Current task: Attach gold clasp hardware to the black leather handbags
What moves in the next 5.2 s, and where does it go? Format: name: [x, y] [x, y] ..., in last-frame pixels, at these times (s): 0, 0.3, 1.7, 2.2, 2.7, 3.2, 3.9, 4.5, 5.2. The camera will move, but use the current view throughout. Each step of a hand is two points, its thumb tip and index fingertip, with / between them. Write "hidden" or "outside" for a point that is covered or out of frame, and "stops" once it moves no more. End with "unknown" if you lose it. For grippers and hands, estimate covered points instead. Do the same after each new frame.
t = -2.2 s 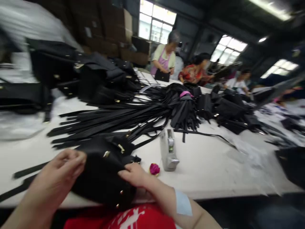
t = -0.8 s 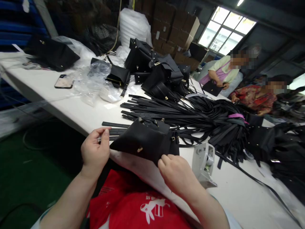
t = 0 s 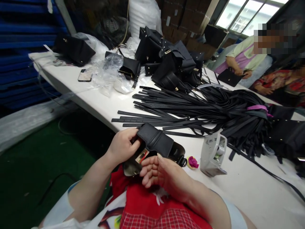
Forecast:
black leather handbag with gold clasp: [153, 150] [157, 147] [160, 147] [166, 146] [164, 146] [168, 146] [165, 145] stops
left hand: [139, 138]/[140, 141] [140, 141]/[142, 142] [158, 149]/[156, 156] [162, 145]/[164, 143] [164, 146]/[164, 149] [162, 143]/[162, 150] [162, 151]/[161, 152] [161, 151]/[161, 154] [164, 150]/[163, 153]
right hand: [157, 154]/[144, 165] [149, 150]/[146, 159] [152, 159]/[152, 168] [158, 150]/[157, 158] [160, 153]/[164, 159] [162, 152]/[164, 159] [168, 149]/[168, 152] [167, 147]/[167, 151] [170, 151]/[171, 153]

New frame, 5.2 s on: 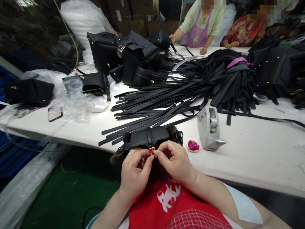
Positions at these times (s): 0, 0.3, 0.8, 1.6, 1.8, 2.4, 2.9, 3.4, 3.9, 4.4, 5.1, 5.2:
black leather handbag with gold clasp: [150, 148] [150, 147] [150, 147] [149, 149] [149, 148] [145, 150] [139, 164] [140, 169] [138, 165] stops
left hand: [151, 155]/[151, 158] [152, 155]/[152, 157] [152, 156]/[152, 158] [153, 155]/[152, 159] [154, 155]/[152, 157] [158, 164]/[156, 153] [150, 165]/[142, 151] [144, 165]/[140, 148] [141, 159]/[129, 147] [138, 156]/[127, 141] [140, 154]/[130, 140] [140, 154]/[132, 140]
right hand: [156, 152]/[159, 155] [156, 151]/[157, 152] [156, 150]/[157, 154] [157, 161]/[158, 164] [157, 158]/[158, 161] [152, 166]/[155, 168] [152, 174]/[153, 175] [152, 153]/[149, 154] [144, 149]/[140, 148] [149, 140]/[145, 143] [145, 143]/[141, 144] [146, 143]/[142, 146]

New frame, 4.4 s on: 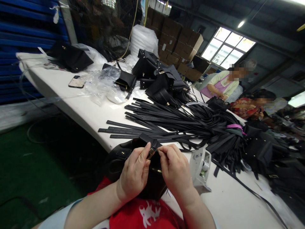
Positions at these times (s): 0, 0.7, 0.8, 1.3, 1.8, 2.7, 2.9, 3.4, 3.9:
left hand: [146, 162]/[150, 144] [147, 161]/[152, 145] [147, 161]/[152, 145] [149, 159]/[156, 144] [149, 157]/[156, 143] [148, 154]/[154, 142] [147, 155]/[154, 143] [143, 166]/[151, 149] [110, 138]/[113, 128]
right hand: [162, 152]/[157, 153] [158, 154]/[153, 152] [158, 154]/[153, 154] [159, 152]/[155, 152] [158, 151]/[154, 151] [167, 150]/[163, 149] [158, 154]/[156, 163] [151, 156]/[141, 172] [169, 137]/[155, 140]

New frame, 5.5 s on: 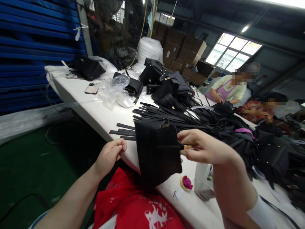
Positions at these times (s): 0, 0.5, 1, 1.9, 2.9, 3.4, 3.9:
black leather handbag with gold clasp: [157, 151] [129, 168] [144, 163] [162, 172] [162, 172] [162, 171] [160, 171]
left hand: [124, 148]/[124, 153] [117, 133]/[111, 142] [122, 138]/[120, 142] [143, 158]/[133, 173] [138, 155]/[133, 169] [137, 155]/[134, 169] [135, 155]/[132, 170]
right hand: [184, 155]/[195, 162] [139, 188]/[145, 188] [161, 144]/[168, 149] [147, 158]/[147, 158] [140, 156]/[143, 149] [138, 156]/[142, 153] [142, 156]/[144, 159]

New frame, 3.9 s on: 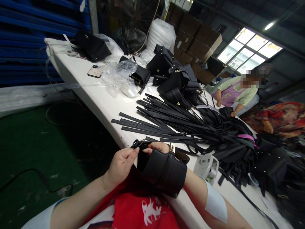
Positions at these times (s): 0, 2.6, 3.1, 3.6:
black leather handbag with gold clasp: [162, 169] [174, 152] [181, 156] [161, 169]
right hand: [144, 152]/[146, 155] outside unknown

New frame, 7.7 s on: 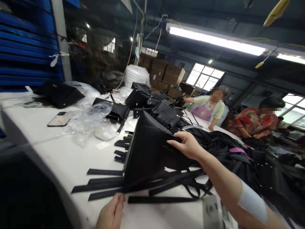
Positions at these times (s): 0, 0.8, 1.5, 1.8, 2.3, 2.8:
black leather handbag with gold clasp: [149, 151] outside [155, 221] [155, 219] stops
left hand: [121, 199]/[125, 205] outside outside outside outside outside
right hand: [168, 141]/[175, 145] [186, 221]/[185, 218] outside/[155, 221] outside/[155, 222] outside/[156, 222] outside/[156, 222]

